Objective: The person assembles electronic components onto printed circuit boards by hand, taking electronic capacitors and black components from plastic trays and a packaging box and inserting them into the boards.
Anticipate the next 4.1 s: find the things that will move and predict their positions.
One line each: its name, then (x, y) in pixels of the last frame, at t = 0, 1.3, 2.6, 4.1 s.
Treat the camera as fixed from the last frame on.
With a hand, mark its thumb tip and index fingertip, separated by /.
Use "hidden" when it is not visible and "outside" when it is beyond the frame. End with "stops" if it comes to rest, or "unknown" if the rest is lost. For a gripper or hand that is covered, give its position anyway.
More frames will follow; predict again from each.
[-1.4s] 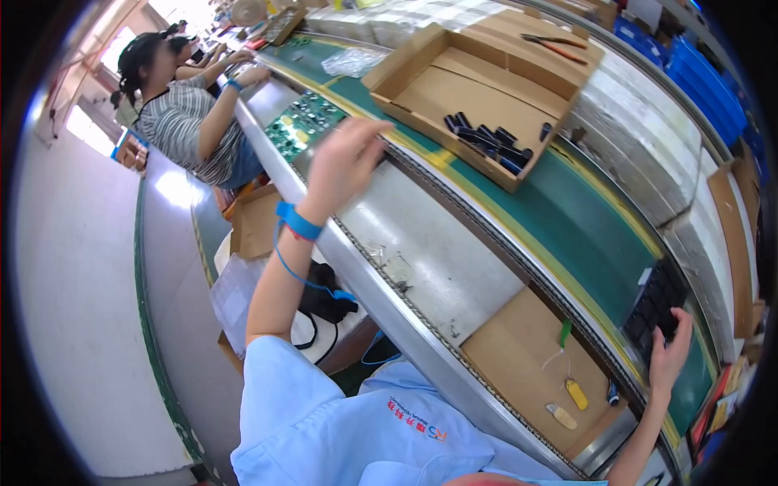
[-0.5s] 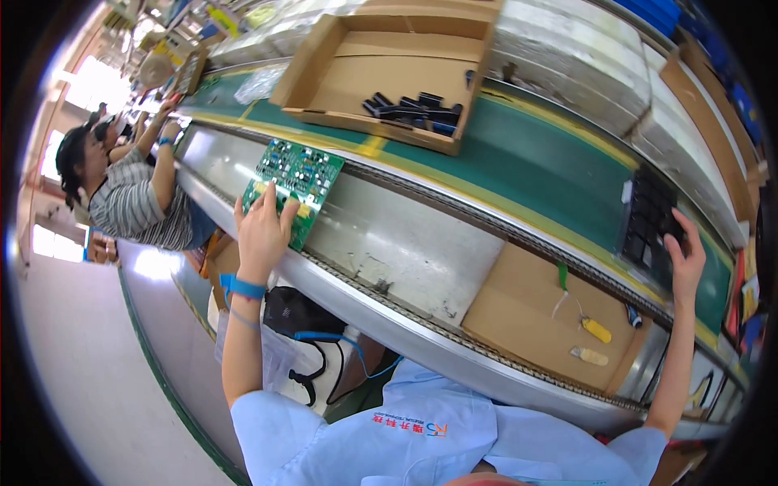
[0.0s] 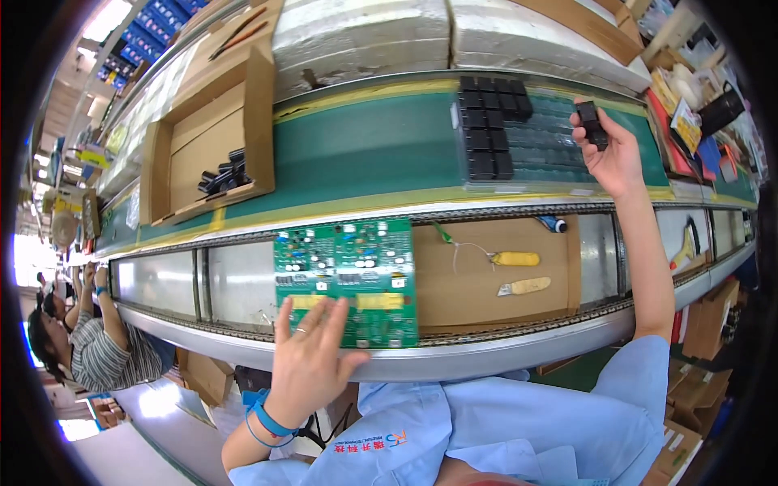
green circuit board: (345, 283) (426, 282) stops
black cube relay: (587, 113) (590, 156) (498, 311) (488, 320)
black cube relay: (597, 135) (604, 176) (532, 309) hidden
black cube relay: hidden hidden (334, 199) (440, 320)
left hand: (368, 353)/(340, 302) (517, 119)/(515, 91) (305, 174)/(335, 171) (424, 332)/(441, 305)
right hand: (603, 110)/(575, 99) (604, 146)/(578, 135) (510, 325)/(495, 293) (502, 336)/(493, 325)

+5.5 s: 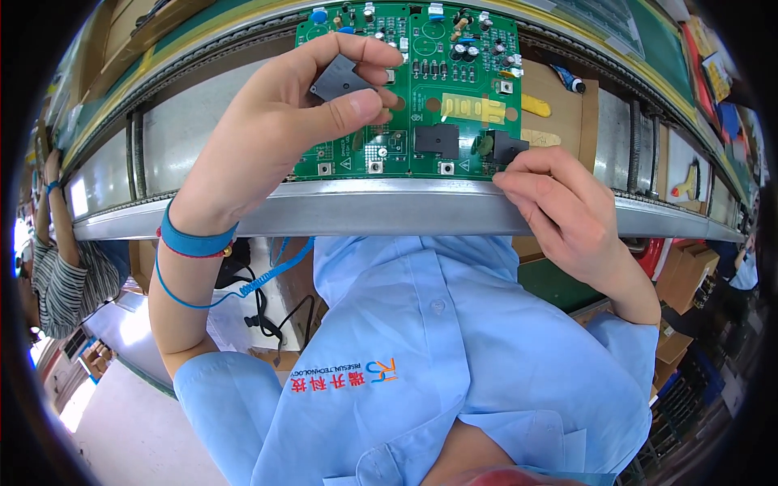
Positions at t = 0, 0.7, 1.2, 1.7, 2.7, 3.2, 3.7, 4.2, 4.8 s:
black cube relay: hidden hidden hidden hidden (535, 142) (503, 147) (450, 139) (383, 139) (371, 148)
black cube relay: (340, 83) (294, 52) hidden hidden (301, 130) (324, 143) (323, 153) (312, 146) (312, 146)
left hand: (388, 92)/(394, 55) (337, 36)/(338, 15) outside outside (280, 152)/(298, 97) (299, 161)/(325, 117) (299, 168)/(324, 122) (273, 125)/(294, 71) (136, 18)/(125, 19)
right hand: (515, 193)/(510, 179) (520, 196)/(505, 176) (520, 191)/(501, 167) (525, 184)/(498, 150) (526, 170)/(516, 116) (505, 167)/(470, 128) (464, 161)/(411, 123) (419, 149)/(379, 112) (404, 168)/(385, 127)

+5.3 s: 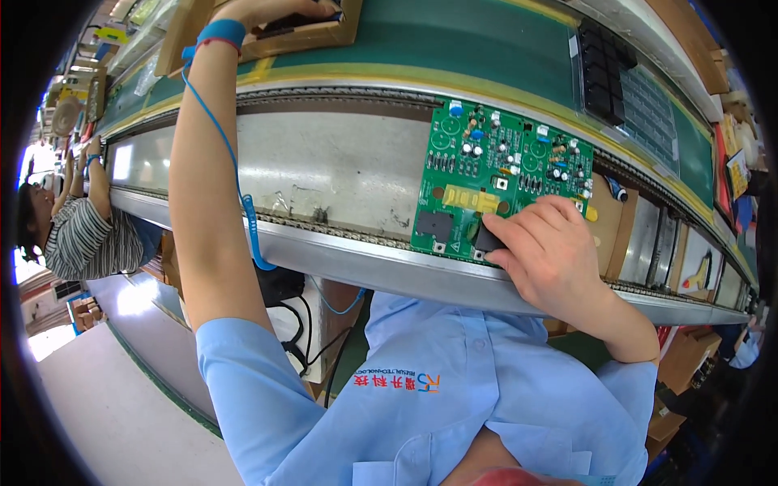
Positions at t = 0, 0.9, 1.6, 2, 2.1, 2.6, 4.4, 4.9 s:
black cylindrical capacitor: hidden hidden (478, 73) (518, 85) (528, 88) (556, 153) hidden (537, 163)
black cylindrical capacitor: hidden hidden (463, 30) (487, 41) (495, 43) (454, 72) (527, 140) (570, 142)
black cylindrical capacitor: hidden hidden hidden hidden hidden (458, 102) (494, 158) (448, 90)
black cylindrical capacitor: hidden hidden (452, 99) (487, 124) (486, 124) (421, 136) hidden (387, 140)
left hand: (327, 13)/outside outside (480, 18)/(504, 35) (491, 30)/(527, 71) (495, 41)/(527, 78) (446, 45)/(495, 88) (511, 91)/(521, 146) (428, 59)/(464, 83)
right hand: (499, 257)/(495, 224) (530, 233)/(528, 204) (531, 99)/(505, 54) (512, 108)/(481, 59) (530, 102)/(501, 55) (566, 159)/(560, 146) (545, 161)/(543, 114) (573, 152)/(563, 131)

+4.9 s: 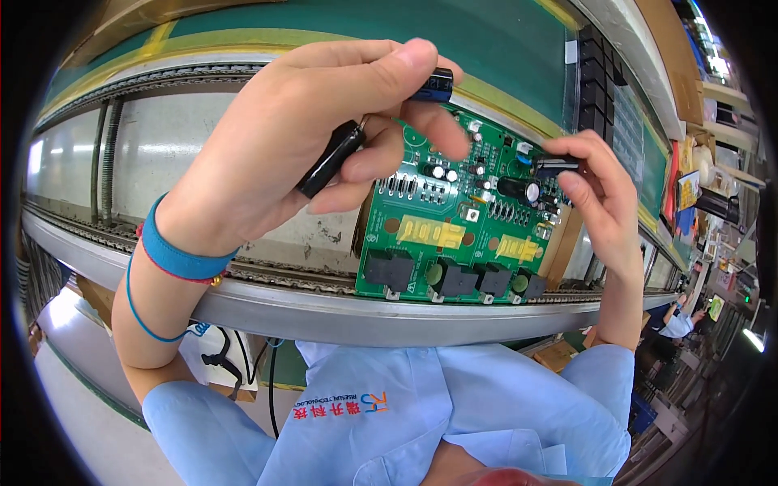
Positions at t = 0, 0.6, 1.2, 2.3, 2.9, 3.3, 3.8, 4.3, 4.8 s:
black cylindrical capacitor: (557, 165) (537, 171) (531, 173) hidden hidden hidden hidden hidden hidden
black cylindrical capacitor: (430, 85) (455, 127) (470, 125) (438, 145) (436, 157) (429, 158) (421, 159) stops
black cylindrical capacitor: (331, 159) hidden hidden (358, 43) (415, 62) (459, 112) (469, 127) (451, 131) (433, 136)
left hand: (428, 39)/(455, 79) (436, 69)/(448, 114) (449, 88)/(455, 119) (355, 24)/(363, 42) (379, 8)/(396, 66) (407, 64)/(401, 141) (324, 36)/(349, 58) (352, 112)/(362, 78) (349, 100)/(350, 59)
right hand: (558, 178)/(550, 150) (547, 184)/(544, 159) (551, 193)/(537, 156) (469, 151)/(446, 123) (451, 169)/(428, 139) (453, 142)/(439, 52) (478, 138)/(471, 125) (476, 150)/(444, 124) (483, 154)/(432, 116)

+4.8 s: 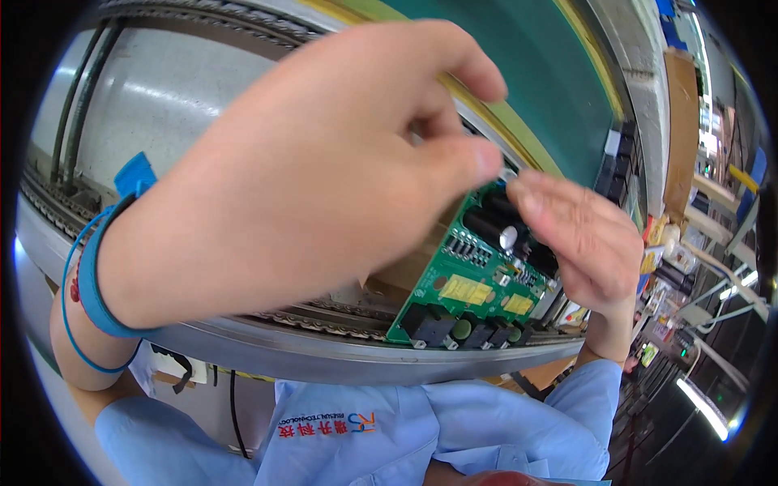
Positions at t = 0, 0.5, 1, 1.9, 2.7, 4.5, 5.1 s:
green circuit board: (480, 273) (480, 273) (480, 273) (480, 273) (480, 273) (600, 310) hidden
left hand: (488, 173)/(476, 104) (468, 87)/(458, 48) (440, 71)/(436, 49) (460, 155)/(514, 183) (419, 190)/(436, 191) (475, 242)/(475, 217) (470, 217)/(478, 185)
right hand: (545, 241)/(523, 196) (579, 269)/(572, 244) (575, 272)/(572, 247) (580, 289)/(598, 279) (526, 349)/(537, 340) (578, 292)/(579, 287) (586, 282)/(587, 282)

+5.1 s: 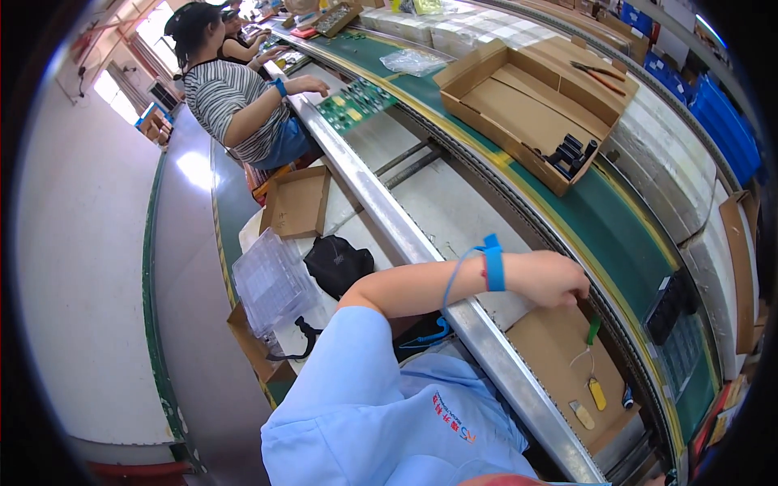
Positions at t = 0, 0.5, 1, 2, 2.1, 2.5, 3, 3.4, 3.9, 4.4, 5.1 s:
green circuit board: (355, 104) (355, 104) (385, 123) (521, 277) (541, 300) (566, 342) stops
pair of black cube relays: hidden hidden hidden (692, 305) (692, 305) (692, 303) (690, 300) (699, 297) (704, 298) (709, 310) (707, 319)
pair of black cube relays: hidden hidden hidden hidden hidden hidden hidden (668, 321) (620, 261) (626, 259) (630, 266)
left hand: (568, 304)/(576, 295) (356, 111)/(352, 105) (339, 105)/(321, 105) (475, 228)/(478, 188) (500, 257)/(510, 211) (554, 301)/(586, 259) (647, 337)/(667, 325) (648, 341)/(664, 322) (624, 264)/(627, 259) (627, 253)/(639, 250) (627, 275)/(633, 253)

